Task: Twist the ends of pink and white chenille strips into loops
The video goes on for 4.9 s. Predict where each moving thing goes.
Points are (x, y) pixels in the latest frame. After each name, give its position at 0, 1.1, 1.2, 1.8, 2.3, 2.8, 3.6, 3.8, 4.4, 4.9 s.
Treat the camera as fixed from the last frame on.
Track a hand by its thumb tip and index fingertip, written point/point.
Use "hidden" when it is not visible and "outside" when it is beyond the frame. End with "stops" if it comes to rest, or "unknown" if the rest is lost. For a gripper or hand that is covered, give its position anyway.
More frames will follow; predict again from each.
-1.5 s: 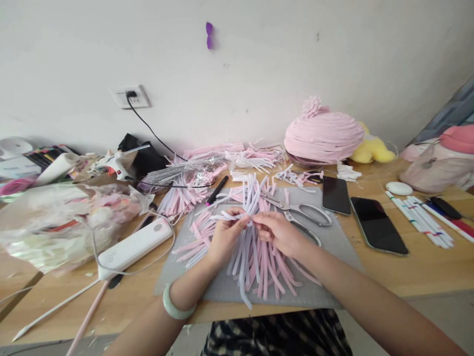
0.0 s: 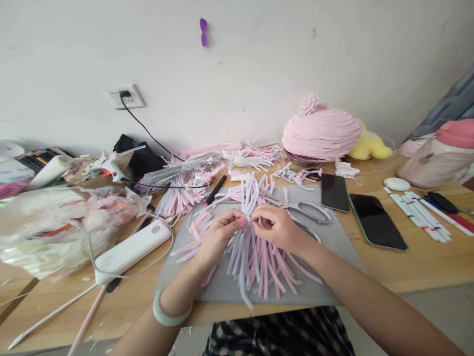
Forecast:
left hand: (246, 219)/(247, 223) (254, 223)/(249, 221) (253, 220)/(248, 220) (250, 217)/(249, 219) (249, 225)/(241, 229) (234, 212)/(249, 224) (244, 216)/(236, 216) (243, 215)/(244, 209) (247, 215)/(246, 218) (248, 219)/(243, 220)
right hand: (256, 226)/(254, 229) (256, 221)/(260, 228) (254, 220)/(260, 227) (256, 211)/(258, 217) (260, 205)/(262, 214) (259, 204)/(262, 214) (251, 219)/(253, 226) (251, 218)/(254, 226) (258, 206)/(260, 215) (246, 224)/(250, 228)

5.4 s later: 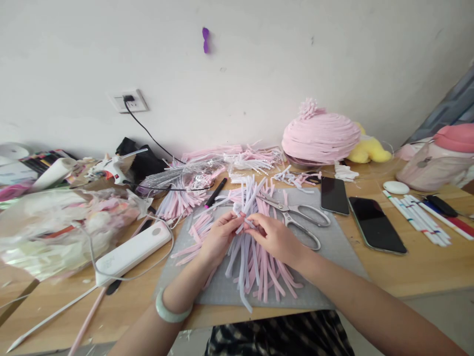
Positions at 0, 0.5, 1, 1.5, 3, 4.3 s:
left hand: (245, 217)/(245, 217) (244, 215)/(242, 220) (247, 223)/(246, 218) (238, 216)/(236, 215) (232, 213)/(230, 213) (235, 212)/(236, 207)
right hand: (247, 231)/(244, 226) (253, 227)/(246, 229) (257, 217)/(257, 219) (244, 231)/(250, 233) (261, 206)/(264, 214) (266, 212)/(268, 218)

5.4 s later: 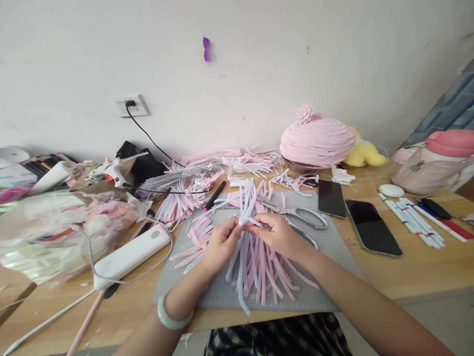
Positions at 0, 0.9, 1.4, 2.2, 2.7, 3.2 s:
white chenille strip: (247, 221) (253, 229) (251, 220) (242, 220) (249, 220) (247, 216)
left hand: (244, 225)/(244, 231) (258, 246)/(252, 250) (245, 233)/(245, 228) (240, 225)/(234, 230) (246, 224)/(249, 246) (241, 222)/(244, 229)
right hand: (250, 228)/(248, 231) (253, 217)/(253, 229) (261, 207)/(264, 216) (269, 211)/(263, 216) (263, 208)/(262, 212) (270, 203)/(265, 205)

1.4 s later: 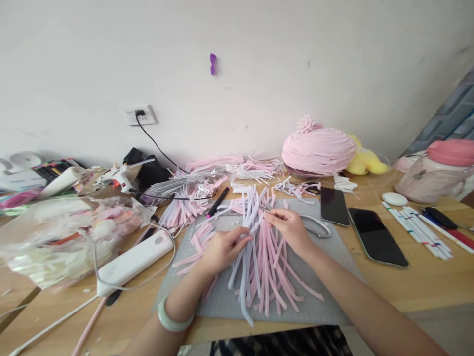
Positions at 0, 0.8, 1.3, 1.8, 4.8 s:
left hand: (249, 240)/(248, 235) (243, 232)/(237, 237) (250, 231)/(252, 254) (245, 229)/(247, 237) unknown
right hand: (265, 215)/(267, 223) (272, 218)/(266, 223) (266, 215)/(264, 219) (273, 210)/(267, 213) (389, 239)/(378, 230)

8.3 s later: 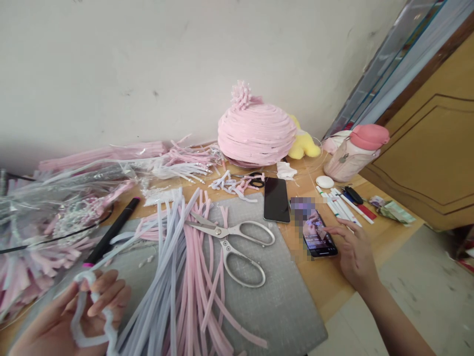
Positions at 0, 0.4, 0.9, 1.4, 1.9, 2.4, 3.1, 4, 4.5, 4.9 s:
white chenille strip: hidden hidden (211, 257) (215, 243) (208, 252) (206, 251) (213, 242) (224, 243) (228, 252) (223, 241)
right hand: (340, 241)/(326, 232) (326, 242)/(314, 236) (213, 254)/(218, 261) (222, 237)/(226, 247) (216, 248)/(214, 255) (214, 260)/(207, 260) (221, 246)/(216, 238) (239, 222)/(235, 234) (240, 222)/(239, 227) (242, 210)/(237, 214)

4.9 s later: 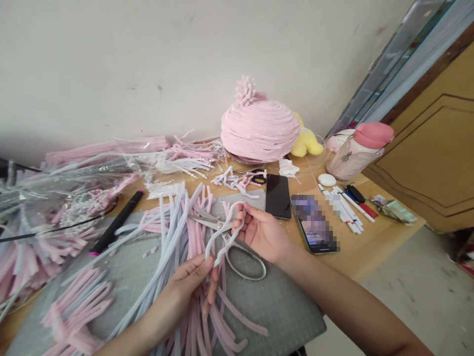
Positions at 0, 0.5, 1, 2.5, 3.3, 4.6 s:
white chenille strip: (225, 233) (231, 245) (231, 245) (219, 241) (224, 243) (223, 241)
pink chenille dome with pompom: (260, 131) (260, 131) (260, 131) (260, 131) (260, 131) (254, 85)
left hand: (216, 257)/(215, 282) (229, 274)/(212, 310) (230, 278)/(215, 315) (213, 255)/(211, 277) (210, 258)/(206, 280) (208, 258)/(207, 278)
right hand: (244, 204)/(240, 208) (245, 207)/(243, 208) (239, 214)/(235, 207) (225, 232)/(220, 233) (232, 226)/(234, 233) (267, 115)/(279, 75)

